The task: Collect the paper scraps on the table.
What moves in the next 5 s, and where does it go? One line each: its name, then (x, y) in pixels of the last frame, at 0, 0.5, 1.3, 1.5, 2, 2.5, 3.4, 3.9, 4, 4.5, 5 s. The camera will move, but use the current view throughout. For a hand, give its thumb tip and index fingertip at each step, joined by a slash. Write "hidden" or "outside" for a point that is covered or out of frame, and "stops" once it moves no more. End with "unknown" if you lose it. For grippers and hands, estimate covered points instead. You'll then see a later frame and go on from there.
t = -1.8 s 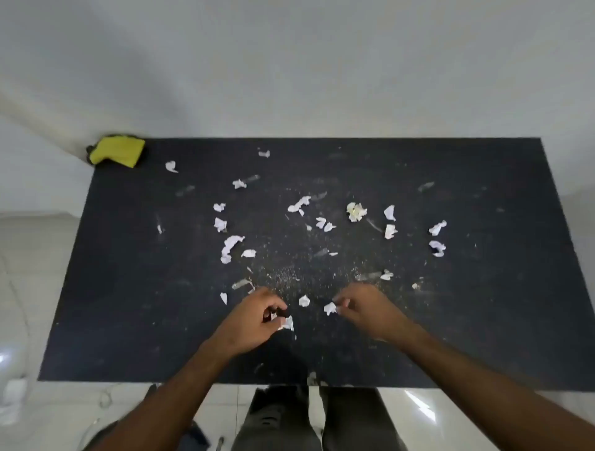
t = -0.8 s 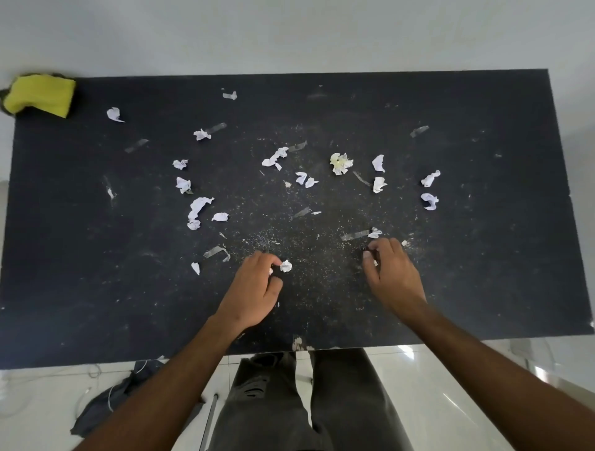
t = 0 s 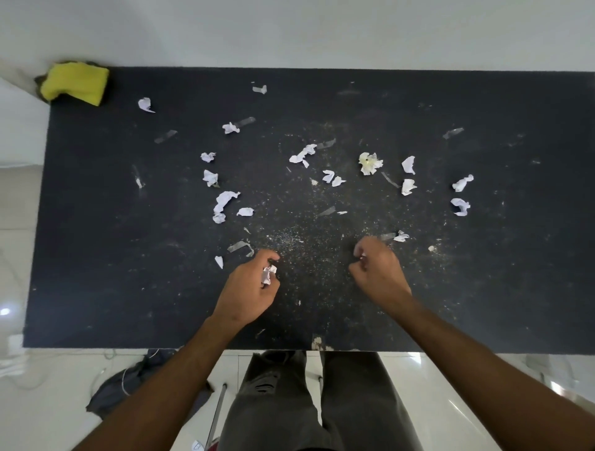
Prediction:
small white paper ball: (269, 274) (217, 266) (201, 255) (207, 270) (202, 227) (214, 234) hidden hidden hidden hidden hidden
clear tape strip: (238, 246) (238, 246) (251, 217) (251, 204) hidden hidden hidden hidden hidden hidden hidden
white paper scrap: (245, 212) (245, 212) (245, 212) (245, 212) (248, 210) (247, 189) hidden hidden hidden hidden hidden
small white paper ball: (219, 218) (219, 218) (219, 218) (219, 218) (219, 218) (221, 221) (207, 230) (198, 216) (195, 211) hidden hidden
long crumpled paper scrap: (226, 198) (226, 198) (226, 198) (226, 198) (226, 198) (226, 198) (239, 194) (253, 183) (255, 179) hidden hidden
crumpled white paper scrap: (210, 178) (210, 178) (210, 178) (210, 178) (210, 178) (210, 178) (210, 178) (210, 178) (210, 178) (212, 184) (170, 170)
left hand: (273, 277)/(277, 260) (225, 266)/(222, 255) (210, 246)/(208, 243) (216, 261)/(212, 257) (206, 220)/(205, 213) (221, 224)/(217, 220) (209, 222)/(211, 213) (198, 208)/(197, 209) (192, 206)/(194, 199) (217, 185)/(212, 175) (168, 162)/(174, 161)
right hand: (360, 264)/(358, 259) (282, 241)/(276, 256) (256, 211)/(256, 215) (256, 205)/(246, 198) (257, 212)/(247, 205) (251, 184)/(242, 183) (240, 195)/(251, 206) (252, 183)/(246, 187) (254, 181)/(241, 174) (231, 160)/(240, 176) (212, 152)/(218, 154)

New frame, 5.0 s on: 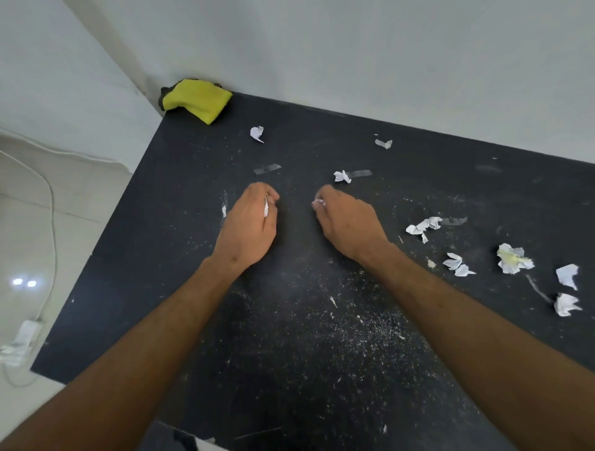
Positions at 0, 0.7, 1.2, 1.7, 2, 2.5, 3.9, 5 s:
crumpled white paper scrap: (342, 177) (337, 180) (345, 209) (405, 209) hidden hidden hidden hidden
curled white paper scrap: (257, 134) (261, 136) (295, 184) (353, 206) (543, 236) hidden hidden hidden
clear tape strip: (522, 368) (522, 368) (522, 368) (522, 368) (522, 368) (522, 368) (522, 368) (508, 368)
left hand: (268, 198)/(273, 198) (260, 138)/(253, 128) (303, 179)/(293, 192) (361, 197)/(362, 202) (578, 225)/(536, 242) outside (478, 353)/(467, 319) (471, 338)/(460, 313)
right hand: (319, 199)/(322, 202) (339, 177)/(343, 180) (350, 201)/(348, 186) (406, 208)/(406, 214) outside outside (536, 383)/(518, 357) (513, 368)/(501, 361)

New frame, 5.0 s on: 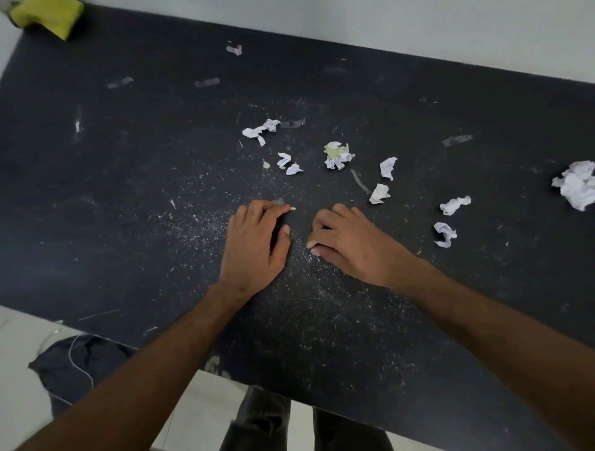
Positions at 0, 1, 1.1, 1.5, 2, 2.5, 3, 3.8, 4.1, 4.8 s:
yellowish crumpled paper wad: (337, 155) (337, 155) (337, 155) (337, 155) (337, 155) (337, 155) (343, 156) (352, 160) (363, 149) (584, 221)
folded white paper scrap: (388, 167) (388, 167) (388, 167) (388, 167) (388, 167) (388, 167) (388, 167) (387, 164) (445, 160) outside
clear tape strip: (313, 249) (398, 200) (398, 207) (399, 207) hidden hidden hidden hidden hidden hidden
left hand: (284, 225)/(283, 206) (358, 192)/(362, 170) (365, 193)/(369, 174) (364, 183)/(359, 186) (325, 194)/(330, 184) (344, 167)/(328, 135) (331, 162)/(338, 157) (361, 159)/(347, 153) (362, 146)/(352, 152) outside
right hand: (315, 248)/(310, 244) (394, 202)/(399, 203) (398, 207)/(405, 207) (396, 209)/(403, 209) (349, 254)/(348, 239) (404, 183)/(399, 188) (390, 192)/(386, 193) (402, 184)/(390, 165) (457, 161)/(447, 153) outside

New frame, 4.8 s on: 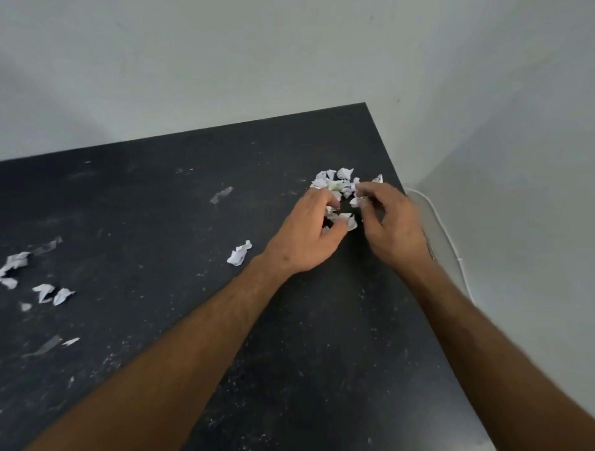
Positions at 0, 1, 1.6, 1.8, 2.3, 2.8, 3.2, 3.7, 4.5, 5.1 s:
twisted white paper scrap: (12, 265) (12, 265) (12, 265) (12, 265) (12, 265) (12, 265) (12, 265) (12, 265) (12, 265) outside
small white paper scrap: (62, 296) (62, 296) (62, 296) (62, 296) (62, 296) (62, 296) (62, 296) (65, 297) outside outside
yellowish crumpled paper wad: (342, 219) (355, 222) stops
curved crumpled paper scrap: (243, 286) (243, 286) (243, 286) (243, 286) (243, 286) (242, 289) (259, 260) (171, 260) (23, 261) hidden
left hand: (342, 217)/(338, 204) (360, 204)/(358, 205) (352, 197)/(352, 191) (352, 196)/(354, 194) (306, 205)/(309, 204) (204, 281)/(209, 251) (228, 257)/(230, 255) (27, 310)/(46, 297) outside outside
right hand: (366, 199)/(358, 186) (371, 198)/(374, 188) (377, 199)/(370, 195) (365, 205)/(359, 198) (343, 209)/(348, 203) (232, 297)/(243, 281) (254, 262)/(247, 243) (89, 308)/(93, 286) (23, 265)/(21, 261) outside/(2, 269)

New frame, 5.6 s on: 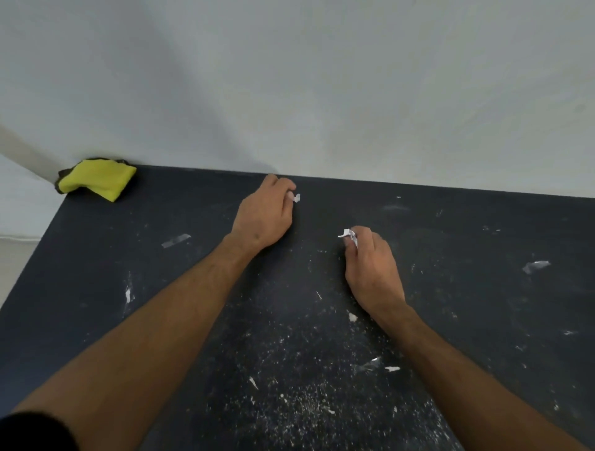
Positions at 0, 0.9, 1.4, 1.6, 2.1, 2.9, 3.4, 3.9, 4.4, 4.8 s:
twisted white paper scrap: (349, 235) (551, 288) outside outside hidden hidden hidden hidden hidden hidden
clear tape strip: (371, 364) (371, 364) (371, 364) (371, 364) (371, 364) (371, 364) (372, 343) (463, 280) (473, 288) (402, 286)
clear tape strip: (536, 266) (536, 266) (536, 266) (536, 266) (536, 266) (536, 266) (536, 266) (536, 266) (544, 275) (476, 290)
left hand: (289, 192)/(292, 188) (488, 263)/(486, 267) outside outside outside (357, 376)/(351, 360) (356, 349)/(356, 353) (456, 292)/(456, 284) (467, 293)/(460, 292) (437, 300)/(429, 301)
right hand: (353, 239)/(351, 242) (564, 292)/(546, 281) outside outside outside (475, 342)/(467, 327) (477, 338)/(476, 327) (559, 270)/(555, 256) (557, 274)/(551, 279) (475, 296)/(486, 301)

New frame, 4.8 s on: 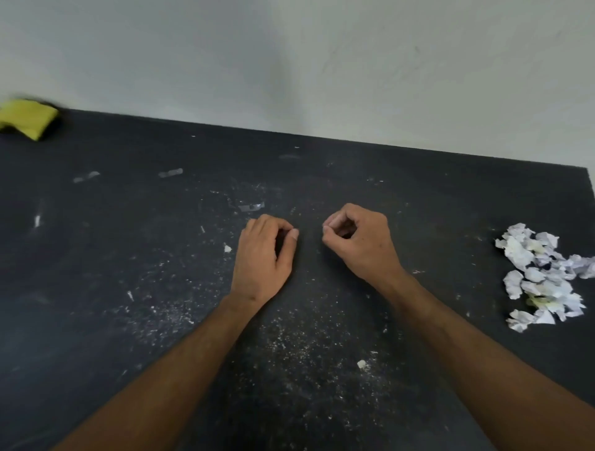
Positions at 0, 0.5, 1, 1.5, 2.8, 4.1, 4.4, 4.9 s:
clear tape strip: (274, 222) (197, 217) (199, 213) (199, 211) hidden hidden hidden hidden
clear tape strip: (252, 207) (252, 207) (251, 208) (240, 197) (226, 182) (219, 189) (220, 186) (158, 184)
left hand: (293, 231)/(289, 234) (184, 216)/(194, 210) (185, 208)/(200, 210) (185, 203)/(199, 209) (174, 167)/(176, 171) (137, 196)/(146, 182) (114, 182)/(127, 179) (66, 166)/(78, 166)
right hand: (326, 230)/(333, 233) (254, 204)/(256, 196) (263, 204)/(256, 200) (247, 184)/(240, 184) (223, 181)/(217, 180) (211, 187)/(210, 182) (214, 187)/(211, 188) (150, 182)/(149, 186)

